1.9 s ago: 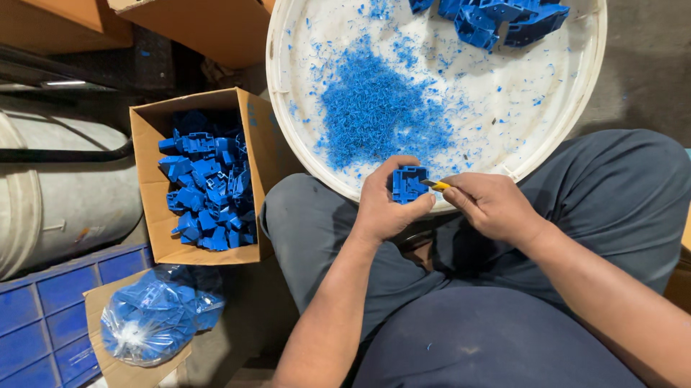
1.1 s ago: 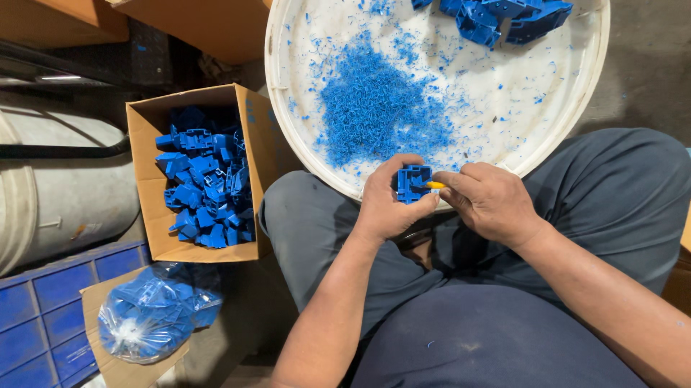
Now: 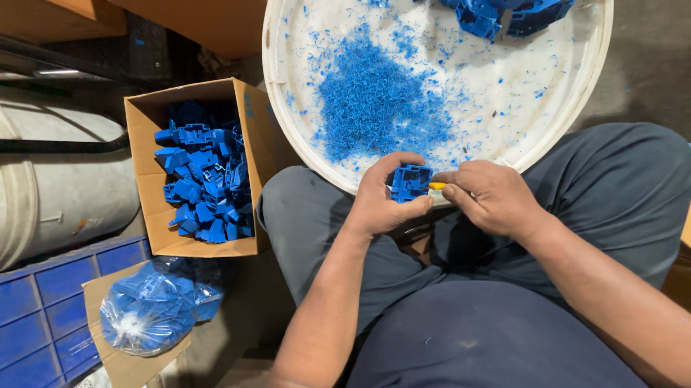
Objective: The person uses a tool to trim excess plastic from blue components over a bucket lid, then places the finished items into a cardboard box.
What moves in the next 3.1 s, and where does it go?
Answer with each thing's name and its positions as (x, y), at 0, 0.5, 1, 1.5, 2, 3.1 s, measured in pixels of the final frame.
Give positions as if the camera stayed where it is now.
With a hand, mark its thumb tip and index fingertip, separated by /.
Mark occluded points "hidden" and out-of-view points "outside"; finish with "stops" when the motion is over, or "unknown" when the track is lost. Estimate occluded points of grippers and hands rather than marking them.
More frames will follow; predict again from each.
left hand: (428, 201)/(422, 166) (430, 212)/(428, 175) (434, 215)/(428, 175) (437, 205)/(425, 171) (434, 209)/(424, 172) (441, 207)/(427, 170)
right hand: (445, 191)/(438, 181) (443, 203)/(443, 187) (439, 204)/(441, 188) (439, 199)/(439, 184) (442, 196)/(438, 191) (441, 191)/(445, 194)

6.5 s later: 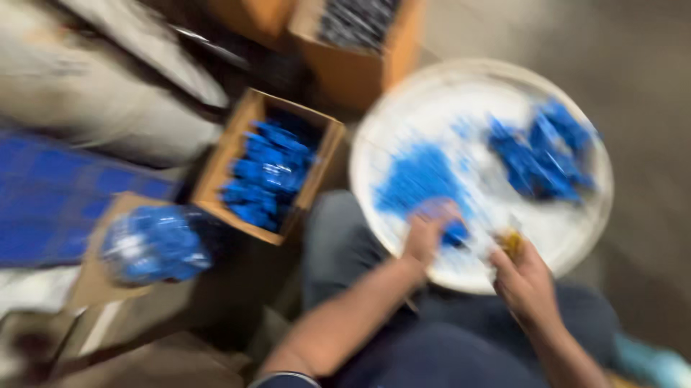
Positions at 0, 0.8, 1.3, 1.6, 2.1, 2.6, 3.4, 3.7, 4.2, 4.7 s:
yellow utility knife: (511, 244) (497, 267) (482, 267) (477, 269) (485, 271) (472, 274) (468, 277) (489, 278) (481, 283) (481, 287)
blue plastic housing: (451, 228) (458, 257) (449, 254) (450, 257) (451, 263) (456, 261) (447, 252) (441, 268) (447, 283) (446, 284)
left hand: (448, 211)/(453, 208) (468, 244)/(472, 240) (440, 224)/(449, 238) (442, 226)/(449, 238) (449, 233)/(454, 244) (453, 258)/(456, 245) (437, 232)/(447, 233) (432, 234)/(447, 243) (447, 248)/(459, 264) (449, 250)/(456, 263)
right hand: (495, 253)/(494, 237) (474, 278)/(475, 270) (485, 276)/(480, 262) (478, 271)/(476, 264) (470, 276)/(474, 271) (478, 275)/(467, 273) (469, 286)/(462, 277) (474, 279)/(474, 268) (457, 286)/(477, 288) (457, 285)/(482, 295)

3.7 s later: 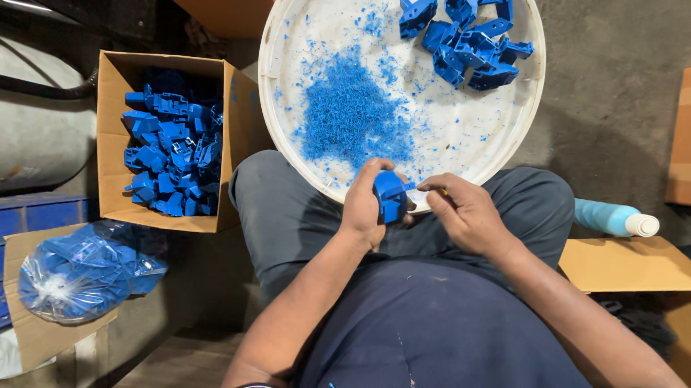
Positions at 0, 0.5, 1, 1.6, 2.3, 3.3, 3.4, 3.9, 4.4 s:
yellow utility knife: (441, 192) (434, 199) (435, 203) (429, 196) (430, 48) (426, 133) (419, 156) (422, 178) (416, 189)
blue plastic housing: (391, 196) (401, 209) (401, 210) (371, 187) hidden hidden hidden hidden hidden
blue plastic housing: (417, 17) (417, 17) (417, 17) (417, 17) (417, 17) (388, 133) (386, 152) (402, 194) (388, 198)
left hand: (371, 163)/(391, 166) (392, 172)/(409, 184) (394, 174)/(406, 184) (354, 155)/(366, 157) (379, 162)/(372, 150) (386, 138)/(376, 118) (382, 148)/(381, 133) (398, 178)/(405, 170) (383, 160)/(390, 163)
right hand: (426, 198)/(423, 186) (410, 211)/(432, 205) (411, 210)/(439, 209) (412, 205)/(424, 205) (421, 62)/(423, 36) (401, 137)/(411, 136) (401, 160)/(408, 157) (426, 185)/(416, 176) (391, 222)/(407, 186)

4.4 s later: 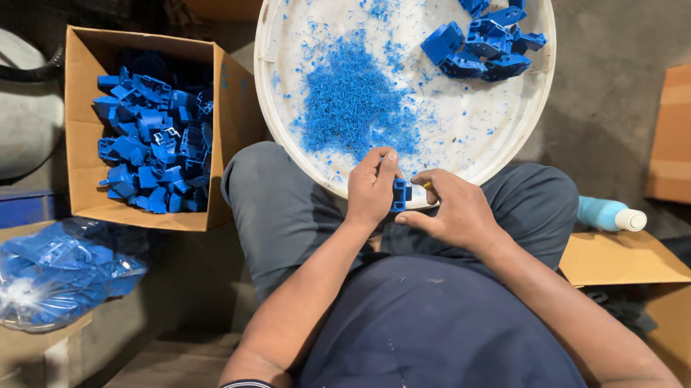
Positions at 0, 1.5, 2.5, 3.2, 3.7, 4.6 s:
yellow utility knife: (428, 185) (416, 205) (430, 178) (420, 184) (420, 192) (421, 184)
left hand: (394, 155)/(398, 157) (401, 161)/(397, 158) (383, 154)/(396, 168) (396, 160)/(403, 174) (399, 163)/(397, 182) (391, 160)/(392, 179)
right hand: (402, 219)/(418, 182) (393, 221)/(427, 212) (407, 189)/(419, 175) (395, 204)/(420, 188) (398, 205)/(421, 203) (398, 199)/(421, 185)

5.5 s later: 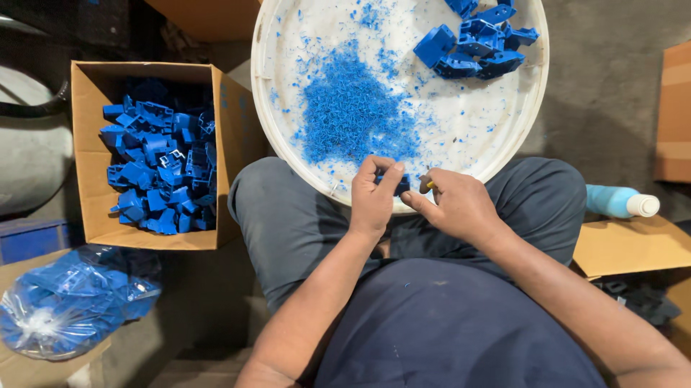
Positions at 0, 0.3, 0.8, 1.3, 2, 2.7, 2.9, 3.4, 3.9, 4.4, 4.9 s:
yellow utility knife: (429, 184) (422, 189) (422, 193) (424, 189) (421, 186) (420, 189) (421, 190) (419, 197) (420, 194) stops
blue plastic housing: (396, 183) (396, 176) (397, 178) (399, 181) (407, 193) stops
left hand: (398, 167)/(393, 174) (399, 179)/(392, 174) (402, 185)/(396, 177) (401, 173)/(398, 171) (404, 163)/(403, 183) (403, 162)/(403, 183) stops
right hand: (405, 200)/(426, 190) (400, 203)/(419, 193) (400, 203)/(428, 204) (402, 200)/(423, 194) (400, 222)/(421, 192) (399, 227)/(423, 193) (400, 222)/(423, 194) (399, 222)/(424, 201) (398, 220)/(425, 200) (398, 220)/(423, 198) (397, 218)/(423, 195)

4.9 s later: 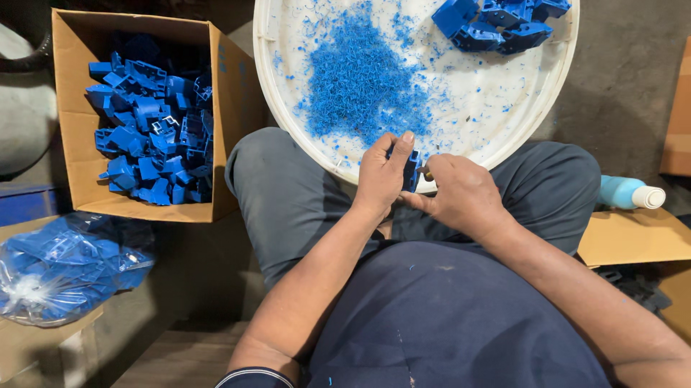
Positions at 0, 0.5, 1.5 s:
yellow utility knife: (426, 171) (424, 175) (422, 184)
left hand: (409, 137)/(408, 157) (406, 135)/(405, 157) (390, 130)/(395, 151)
right hand: (403, 199)/(432, 175) (401, 198)/(432, 182) (399, 194)/(432, 194)

